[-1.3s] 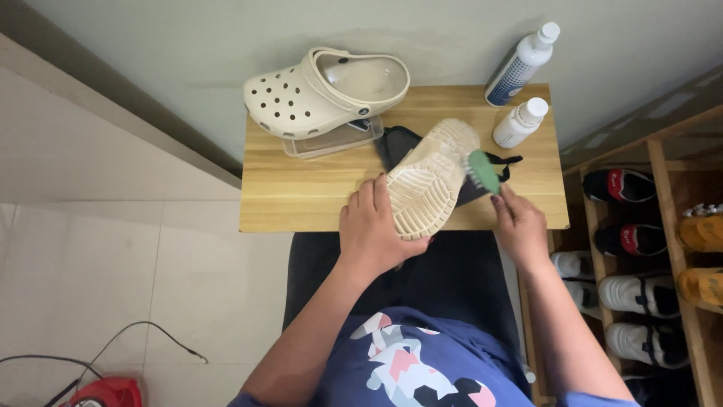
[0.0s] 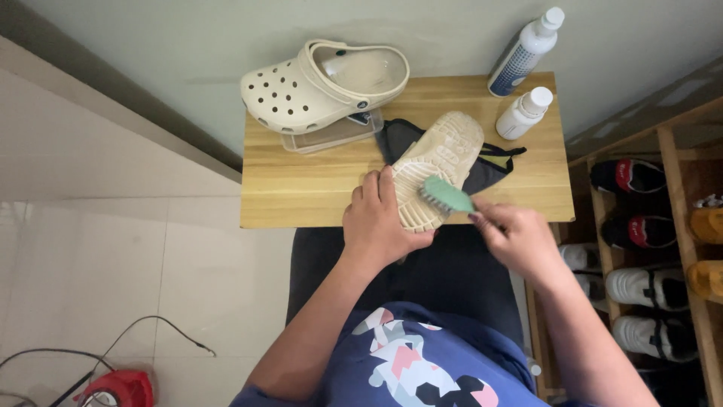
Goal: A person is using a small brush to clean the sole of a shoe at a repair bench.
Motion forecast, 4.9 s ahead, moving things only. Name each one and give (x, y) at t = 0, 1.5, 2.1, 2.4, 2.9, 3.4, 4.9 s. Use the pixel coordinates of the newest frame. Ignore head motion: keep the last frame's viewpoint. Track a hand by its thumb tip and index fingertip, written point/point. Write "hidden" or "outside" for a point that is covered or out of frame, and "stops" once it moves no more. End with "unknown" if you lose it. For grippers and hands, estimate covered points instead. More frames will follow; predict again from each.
small green scrub brush: (452, 198) (467, 198) (479, 188) (479, 189) (479, 186) (479, 193) (470, 202)
right hand: (470, 218)/(467, 207) (485, 221)/(483, 210) (497, 211)/(494, 197) (496, 215)/(495, 203) (495, 209)/(494, 196) (494, 215)/(493, 204) (487, 227)/(491, 216)

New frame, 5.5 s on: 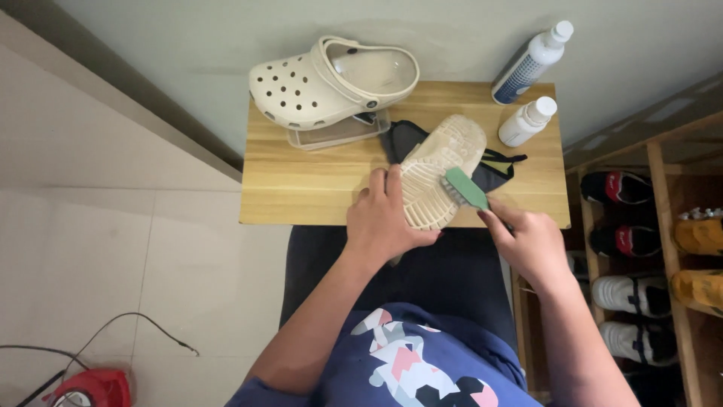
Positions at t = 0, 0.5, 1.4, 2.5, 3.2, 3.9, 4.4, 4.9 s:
small green scrub brush: (469, 191) (443, 170) (439, 175) (469, 204) (472, 208) (468, 200) (471, 176) (470, 195)
right hand: (483, 214)/(484, 202) (456, 193)/(460, 180) (457, 198)/(459, 184) (482, 230)/(479, 229) (484, 230)/(482, 226) (482, 224)/(481, 220) (484, 198)/(487, 187) (487, 218)/(486, 205)

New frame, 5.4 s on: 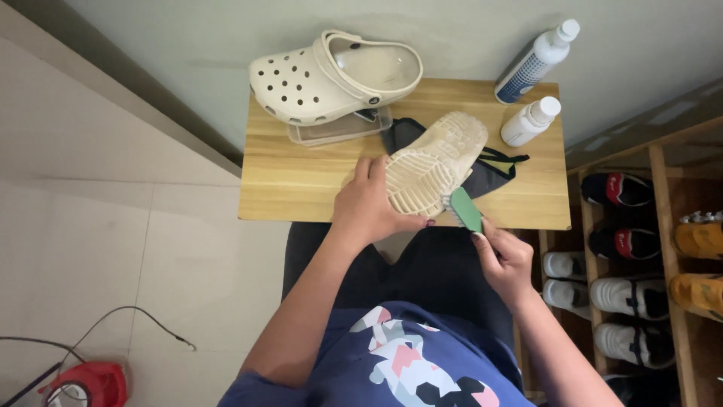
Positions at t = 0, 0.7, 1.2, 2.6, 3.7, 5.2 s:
small green scrub brush: (468, 213) (477, 196) (468, 185) (472, 184) (460, 176) (474, 168)
left hand: (423, 224)/(383, 156) (436, 230)/(394, 160) (437, 233)/(395, 162) (439, 234)/(393, 160) (441, 236)/(400, 162) (443, 235)/(400, 160)
right hand: (471, 235)/(475, 224) (491, 222)/(492, 210) (482, 210)/(488, 200) (482, 203)/(483, 195) (475, 196)/(474, 185) (488, 190)/(492, 177)

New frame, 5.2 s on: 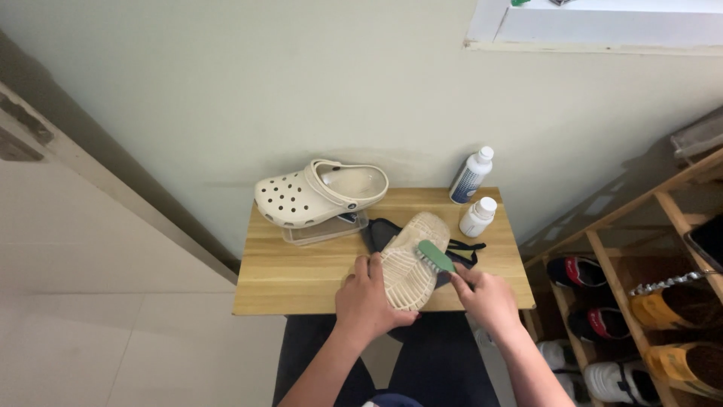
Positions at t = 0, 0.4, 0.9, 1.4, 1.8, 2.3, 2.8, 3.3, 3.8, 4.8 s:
small green scrub brush: (437, 258) (422, 269) (439, 262) (434, 263) (431, 270) (426, 276) (441, 264) (448, 263) (449, 263) (418, 281)
left hand: (418, 318)/(375, 254) (417, 317)/(375, 255) (416, 320)/(376, 256) (418, 321)/(377, 256) (418, 323)/(378, 259) (418, 321)/(378, 258) (418, 323)/(378, 258) (419, 322)/(379, 256) (408, 322)/(368, 252) (408, 305)/(374, 257)
right hand: (450, 275)/(454, 265) (434, 285)/(436, 276) (449, 277)/(454, 271) (443, 277)/(445, 273) (442, 284)/(444, 277) (439, 293)/(438, 287) (449, 282)/(451, 275) (459, 279)/(459, 273) (461, 280)/(463, 277) (430, 298)/(427, 285)

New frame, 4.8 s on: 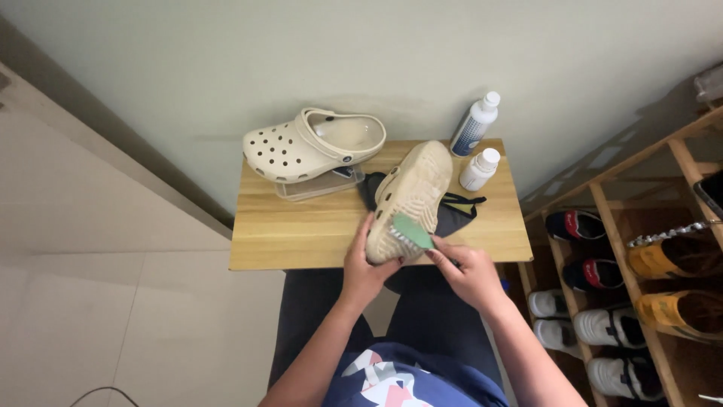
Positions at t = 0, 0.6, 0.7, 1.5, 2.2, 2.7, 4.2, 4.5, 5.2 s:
small green scrub brush: (415, 234) (416, 231) (432, 215) (424, 229) (430, 221) (434, 219) (438, 221) (434, 219) (419, 212)
left hand: (404, 258)/(370, 211) (402, 267)/(386, 218) (402, 266)/(386, 215) (400, 244)/(379, 209) (411, 259)/(377, 212) (413, 263)/(376, 208) (410, 259)/(387, 210) (411, 259)/(387, 211) (418, 261)/(383, 209)
right hand: (427, 251)/(424, 239) (428, 249)/(429, 239) (442, 236)/(445, 227) (434, 249)/(431, 242) (441, 245)/(442, 233) (447, 240)/(450, 228) (448, 242)/(452, 229) (442, 245)/(446, 231) (431, 229)/(434, 215)

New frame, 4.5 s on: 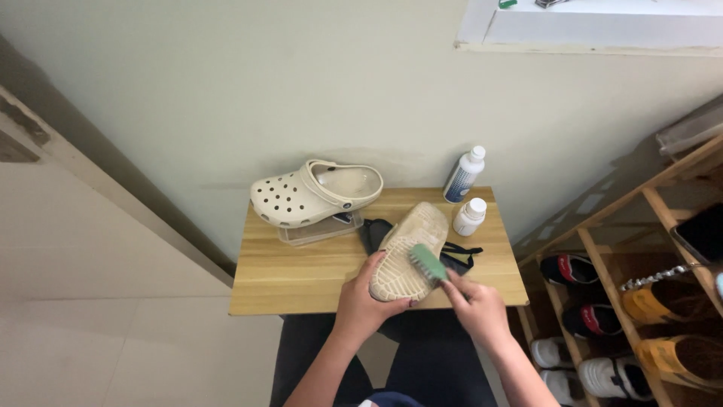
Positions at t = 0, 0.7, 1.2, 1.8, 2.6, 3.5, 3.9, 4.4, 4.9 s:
small green scrub brush: (430, 263) (416, 257) (407, 262) (418, 256) (405, 269) (422, 269) (424, 275) (431, 271) (444, 267)
right hand: (440, 289)/(443, 276) (428, 273)/(431, 260) (422, 281)/(421, 272) (433, 272)/(433, 260) (415, 289)/(415, 289) (433, 289)/(434, 279) (437, 294)/(437, 283) (442, 292)/(443, 282) (456, 287)/(456, 277)

